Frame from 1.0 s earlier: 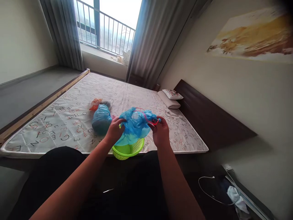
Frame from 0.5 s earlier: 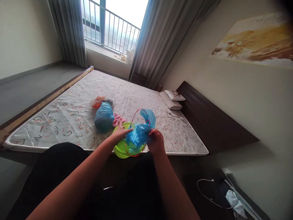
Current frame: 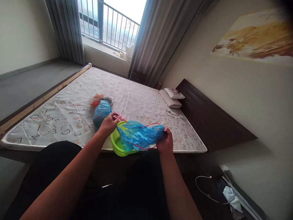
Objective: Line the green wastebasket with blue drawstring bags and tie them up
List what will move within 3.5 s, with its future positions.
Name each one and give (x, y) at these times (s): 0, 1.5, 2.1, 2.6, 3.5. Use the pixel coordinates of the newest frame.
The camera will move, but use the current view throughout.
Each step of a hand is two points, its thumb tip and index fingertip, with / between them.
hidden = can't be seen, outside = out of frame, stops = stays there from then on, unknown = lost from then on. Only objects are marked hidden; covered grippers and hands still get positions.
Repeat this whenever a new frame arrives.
blue bag with red drawstring: (140, 135) (142, 133) (133, 139) (135, 135) (132, 140)
right hand: (167, 127)/(164, 132) (165, 130)/(164, 127) (151, 128)/(152, 130) (157, 129)/(156, 130) (145, 130)/(145, 131)

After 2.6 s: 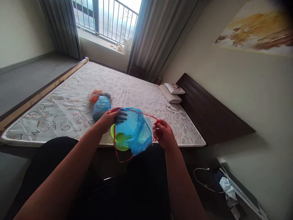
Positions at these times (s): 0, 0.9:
left hand: (123, 113)/(124, 109) (126, 118)/(121, 122)
right hand: (157, 123)/(156, 125) (145, 125)/(145, 125)

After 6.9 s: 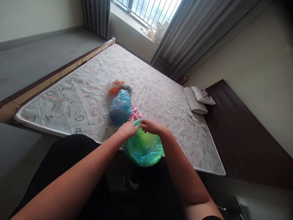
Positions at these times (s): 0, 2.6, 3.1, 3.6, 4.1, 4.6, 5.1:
blue bag with red drawstring: (144, 147) (145, 149) (146, 147) (147, 146) (148, 145) (143, 144) (124, 143)
green plastic wastebasket: (144, 145) (153, 164) (157, 163) (160, 162) (164, 160) stops
crumpled orange and gray wrappers: (119, 87) (119, 87) (119, 87) (119, 87) (119, 87) (132, 137) (117, 132)
right hand: (138, 126)/(141, 126) (158, 150)/(155, 151) unknown

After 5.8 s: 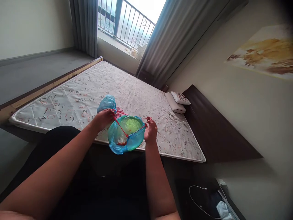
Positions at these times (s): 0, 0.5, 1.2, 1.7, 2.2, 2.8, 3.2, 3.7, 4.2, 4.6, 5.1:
blue bag with red drawstring: (125, 134) (134, 127) (133, 129) (131, 127) (131, 127) (125, 130) (123, 132) (127, 140) (125, 137) stops
crumpled orange and gray wrappers: (122, 141) (131, 134) hidden hidden hidden hidden hidden hidden hidden hidden hidden
left hand: (114, 111)/(113, 112) (120, 104)/(119, 103) (120, 112)/(122, 112) (123, 115)/(121, 115) unknown
right hand: (149, 121)/(148, 123) (155, 112)/(153, 114) (131, 128)/(128, 127) (121, 135)/(118, 135) (123, 132)/(122, 134) (133, 113)/(133, 114) (134, 114)/(133, 117) (144, 115)/(143, 117) (138, 116)/(138, 112) (128, 120)/(126, 120) (136, 124)/(137, 127)

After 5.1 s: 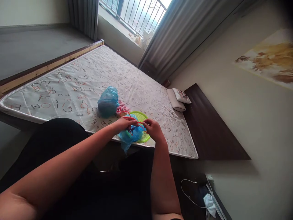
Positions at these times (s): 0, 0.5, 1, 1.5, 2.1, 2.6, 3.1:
left hand: (140, 122)/(138, 124) (141, 126)/(138, 128) (138, 120)/(136, 121) (136, 123)/(133, 125) (140, 129)/(143, 128) (139, 127)/(143, 126) (139, 129)/(144, 129)
right hand: (142, 123)/(142, 125) (142, 128)/(143, 132) (136, 126)/(138, 128) (134, 127)/(133, 124) (142, 118)/(137, 119) (140, 125)/(140, 121) (143, 123)/(141, 124)

